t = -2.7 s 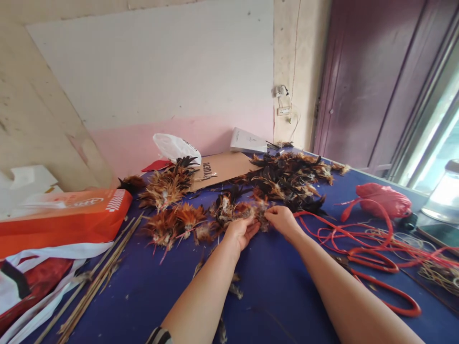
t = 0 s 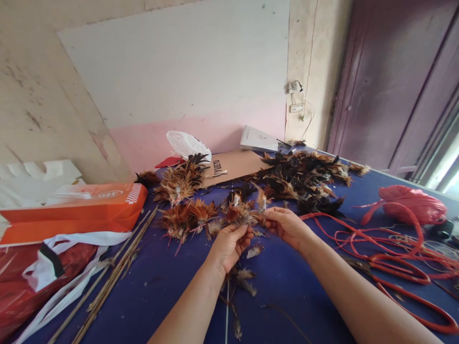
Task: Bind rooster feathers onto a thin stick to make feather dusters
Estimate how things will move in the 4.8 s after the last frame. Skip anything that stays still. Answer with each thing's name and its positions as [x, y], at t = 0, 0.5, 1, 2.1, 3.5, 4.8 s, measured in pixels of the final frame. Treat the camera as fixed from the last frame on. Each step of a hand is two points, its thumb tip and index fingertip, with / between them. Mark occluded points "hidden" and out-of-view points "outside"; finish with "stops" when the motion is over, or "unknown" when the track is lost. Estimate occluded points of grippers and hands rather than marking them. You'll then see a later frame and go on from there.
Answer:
left hand: [249, 226]/[249, 227] [258, 232]/[258, 237] [248, 226]/[248, 228] [251, 225]/[252, 226] [246, 224]/[246, 224] [242, 224]/[243, 223]
right hand: [264, 213]/[267, 215] [255, 223]/[260, 224] [267, 208]/[271, 211] [258, 227]/[250, 206] [251, 225]/[248, 225] [251, 220]/[250, 218]

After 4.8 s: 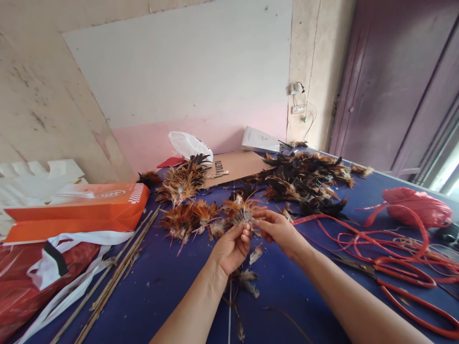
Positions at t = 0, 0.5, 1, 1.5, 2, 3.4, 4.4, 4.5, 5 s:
small bunch of brown rooster feathers: [241, 212] [242, 212] [244, 215] [240, 211] [248, 215] [256, 218] [232, 212] [236, 211] [248, 213]
left hand: [244, 225]/[246, 223] [245, 225]/[246, 224] [253, 228]/[254, 230] [248, 222]/[246, 226] [256, 228]/[255, 230] [260, 233]/[264, 236] [239, 220]/[241, 222] [240, 221]/[242, 220] [254, 226]/[258, 227]
right hand: [254, 221]/[253, 219] [253, 224]/[256, 229] [264, 229]/[260, 234] [261, 216]/[262, 218] [254, 222]/[258, 227] [253, 227]/[252, 225] [273, 203]/[273, 208] [271, 205]/[272, 210] [255, 218]/[258, 223]

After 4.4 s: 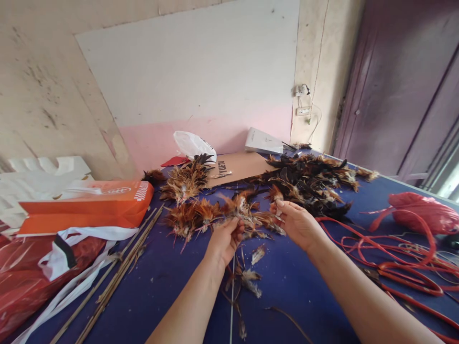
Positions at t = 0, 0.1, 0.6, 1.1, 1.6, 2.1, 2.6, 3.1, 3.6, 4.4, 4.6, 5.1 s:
small bunch of brown rooster feathers: [235, 212] [240, 211] [251, 213] [241, 207] [243, 209] [250, 211] [247, 212] [248, 212] [255, 211] [248, 215] [248, 214] [225, 203]
left hand: [242, 220]/[244, 222] [243, 221]/[245, 220] [257, 226]/[261, 228] [247, 220]/[248, 219] [249, 222]/[251, 222] [255, 226]/[255, 229] [253, 225]/[257, 226] [258, 226]/[257, 231] [262, 231]/[260, 241] [257, 225]/[260, 228] [255, 224]/[259, 228] [236, 212]/[237, 213]
right hand: [276, 204]/[277, 209] [274, 206]/[275, 211] [259, 218]/[261, 223] [270, 211]/[271, 214] [260, 217]/[260, 223] [263, 214]/[262, 218] [260, 220]/[260, 223] [257, 223]/[256, 222] [258, 223]/[255, 223] [260, 231]/[255, 212] [259, 231]/[256, 212] [263, 229]/[259, 231]

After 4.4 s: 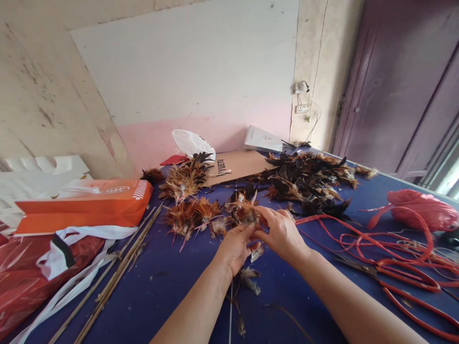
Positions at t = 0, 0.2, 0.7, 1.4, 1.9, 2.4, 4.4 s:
small bunch of brown rooster feathers: [247, 213] [247, 212] [224, 201] [233, 203] [238, 205] [257, 197] [308, 200]
long red plastic twine: [363, 238] [363, 238] [363, 238] [363, 238] [371, 241] [384, 243] outside
left hand: [256, 223]/[259, 226] [254, 222]/[258, 226] [234, 211]/[236, 211] [241, 213]/[242, 215] [246, 217]/[247, 218] [269, 214]/[273, 214] [317, 219]/[321, 222]
right hand: [259, 229]/[254, 210] [258, 229]/[255, 210] [263, 227]/[258, 229] [304, 210]/[301, 212] [344, 221]/[337, 215] [333, 231]/[324, 231] unknown

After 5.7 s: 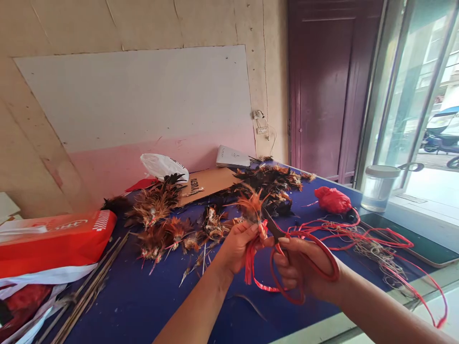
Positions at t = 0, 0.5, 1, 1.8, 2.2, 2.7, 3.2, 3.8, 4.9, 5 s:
small bunch of brown rooster feathers: [252, 207] [251, 208] [234, 205] [207, 218] [208, 223] [212, 230] [217, 233] [214, 231] [210, 229] [209, 229]
red-handled scissors: [294, 254] [299, 259] [299, 254] [314, 240] stops
long red plastic twine: [319, 231] [323, 231] [323, 232] [299, 222] stops
short red plastic ribbon piece: hidden hidden hidden [208, 259] [207, 270] [222, 270] [218, 272] [218, 267] [212, 263] [212, 263]
left hand: [257, 224]/[262, 235] [258, 226]/[262, 233] [243, 217]/[246, 220] [212, 228]/[213, 228] [214, 238]/[216, 239] [217, 243]/[221, 244] [223, 247]/[228, 250] [218, 244]/[223, 246] [215, 241]/[220, 242] [214, 240]/[220, 241]
right hand: [281, 239]/[272, 244] [286, 233]/[282, 250] [281, 254]/[281, 247] [308, 229]/[300, 220] [229, 237]/[229, 239] [225, 235]/[229, 240] [226, 239]/[230, 246] stops

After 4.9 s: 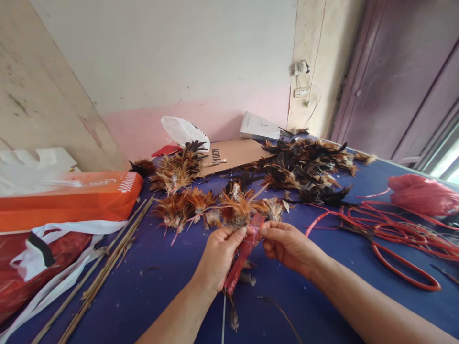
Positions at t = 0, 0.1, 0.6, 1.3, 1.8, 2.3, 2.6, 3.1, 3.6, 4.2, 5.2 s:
small bunch of brown rooster feathers: [239, 211] [239, 211] [235, 210] [242, 214] [243, 217] [245, 217] [244, 217] [226, 206] [184, 214] [247, 218] [253, 227]
short red plastic ribbon piece: [242, 256] [241, 256] [253, 259] [254, 261] [250, 265] [250, 269] [248, 268] [243, 237] [185, 272] [169, 273] [169, 273]
thin red plastic strand: hidden hidden hidden hidden hidden hidden hidden hidden [283, 212] [270, 220] [274, 213]
left hand: [246, 229]/[251, 230] [246, 228]/[252, 229] [243, 226]/[247, 226] [249, 231]/[255, 236] [250, 233]/[257, 232] [251, 234]/[259, 235] [251, 232]/[257, 234] [234, 223]/[238, 224] [193, 234]/[193, 239] [250, 232]/[255, 233] [263, 243]/[266, 251]
right hand: [261, 230]/[265, 233] [261, 230]/[264, 232] [262, 228]/[263, 231] [260, 229]/[263, 233] [254, 234]/[259, 240] [256, 237]/[257, 239] [255, 237]/[257, 241] [265, 226]/[267, 228] [281, 210]/[285, 209] [273, 217]/[278, 221] [273, 218]/[275, 221]

